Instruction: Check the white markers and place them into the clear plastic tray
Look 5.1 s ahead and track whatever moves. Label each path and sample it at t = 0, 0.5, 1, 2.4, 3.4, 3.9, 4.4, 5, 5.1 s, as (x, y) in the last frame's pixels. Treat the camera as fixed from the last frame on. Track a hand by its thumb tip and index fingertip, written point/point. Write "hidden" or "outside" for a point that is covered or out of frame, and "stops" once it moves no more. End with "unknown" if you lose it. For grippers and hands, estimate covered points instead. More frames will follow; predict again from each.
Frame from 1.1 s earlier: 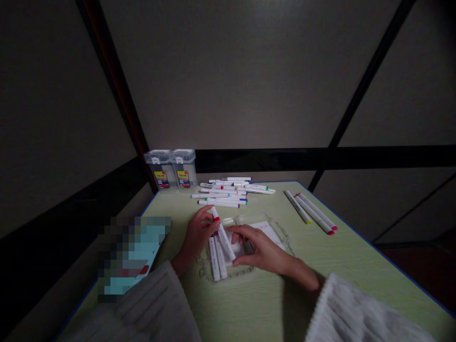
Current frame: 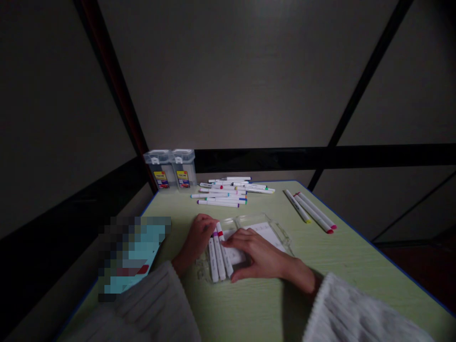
left hand: (214, 223)/(220, 224) (213, 227)/(221, 225) (211, 227)/(219, 225) (209, 225)/(214, 226) (201, 207)/(205, 201) (202, 208)/(207, 203) (207, 211)/(206, 208) (208, 211)/(204, 211) (208, 211)/(204, 213)
right hand: (229, 285)/(221, 250) (230, 285)/(221, 250) (231, 288)/(223, 251) (232, 290)/(224, 249) (238, 292)/(226, 244) (235, 287)/(225, 243) (236, 289)/(224, 242) (240, 227)/(237, 221) (249, 213)/(247, 212)

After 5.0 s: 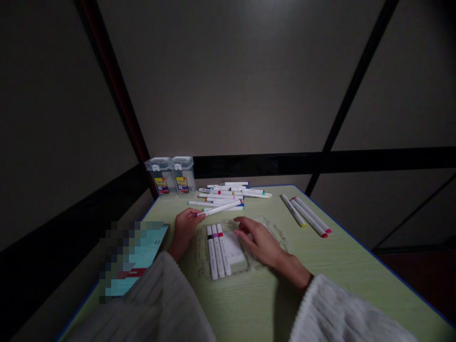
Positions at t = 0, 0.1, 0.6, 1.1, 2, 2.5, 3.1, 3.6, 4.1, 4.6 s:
white marker with purple ends: (219, 209) (219, 210) (231, 221) (230, 226) (231, 230) (229, 230) stops
left hand: (206, 215)/(202, 215) (205, 216)/(202, 218) (216, 222)/(214, 222) (209, 213)/(223, 230) (217, 217)/(226, 233) (212, 215)/(223, 231) (206, 212)/(223, 225) (204, 213)/(218, 229) (205, 212)/(213, 231) (206, 219)/(215, 220)
right hand: (236, 231)/(233, 225) (244, 218)/(243, 216) (254, 206)/(251, 220) (253, 207)/(253, 227) (248, 213)/(260, 227) (248, 211)/(251, 226) (246, 216)/(249, 226) (243, 218)/(246, 224) (242, 219)/(245, 226) (247, 213)/(246, 226)

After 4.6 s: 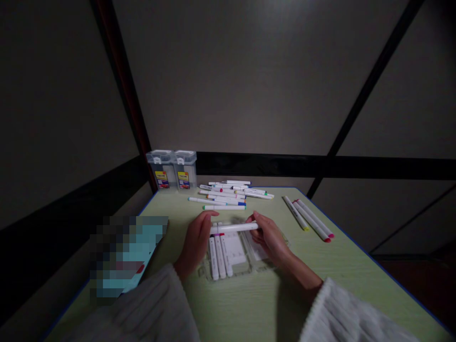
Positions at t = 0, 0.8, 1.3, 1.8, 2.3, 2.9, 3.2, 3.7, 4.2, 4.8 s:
left hand: (208, 216)/(218, 218) (211, 224)/(216, 215) (212, 223)/(216, 214) (211, 223)/(218, 221) (211, 221)/(217, 227) (211, 221)/(217, 229) (211, 221)/(217, 230) (211, 219)/(216, 226) (213, 215)/(218, 219) (215, 214)/(220, 214)
right hand: (252, 212)/(249, 226) (255, 211)/(252, 226) (254, 211)/(253, 227) (252, 212)/(251, 230) (248, 215)/(247, 234) (247, 216)/(246, 236) (247, 216)/(244, 230) (249, 214)/(244, 220) (252, 216)/(247, 220) (255, 216)/(252, 220)

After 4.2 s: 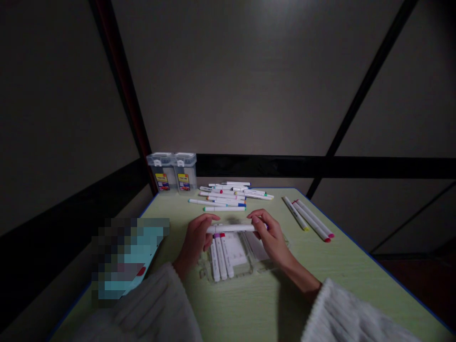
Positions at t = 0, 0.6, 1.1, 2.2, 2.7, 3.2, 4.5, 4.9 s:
left hand: (214, 217)/(219, 220) (216, 216)/(221, 215) (213, 222)/(219, 217) (215, 224)/(217, 214) stops

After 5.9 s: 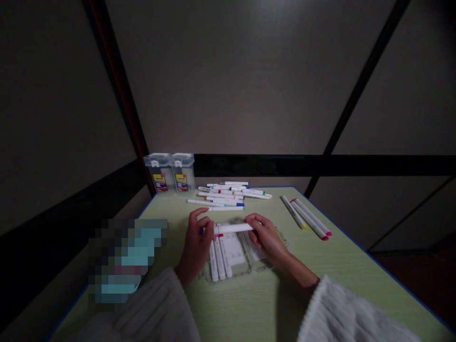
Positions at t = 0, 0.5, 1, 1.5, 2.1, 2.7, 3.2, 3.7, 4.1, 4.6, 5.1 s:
left hand: (212, 222)/(209, 212) (213, 219)/(217, 217) (208, 215)/(215, 225) (209, 215)/(214, 221) (208, 220)/(213, 216) (209, 223)/(212, 214) (212, 223)/(212, 213) (211, 221)/(213, 215) (212, 222)/(216, 218) (210, 217)/(214, 221) (209, 216)/(216, 226)

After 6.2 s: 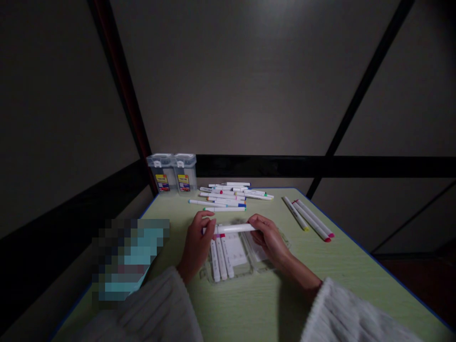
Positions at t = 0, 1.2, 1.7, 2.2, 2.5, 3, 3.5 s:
left hand: (214, 220)/(215, 218) (216, 222)/(221, 225) (207, 217)/(213, 223) (207, 217)/(212, 223) (210, 217)/(214, 224) (219, 227)/(221, 220) (222, 228)/(228, 233)
right hand: (249, 222)/(253, 229) (250, 218)/(253, 228) (246, 222)/(246, 225) (247, 218)/(251, 232) (249, 216)/(256, 235) (254, 212)/(261, 231) (254, 213)/(260, 229)

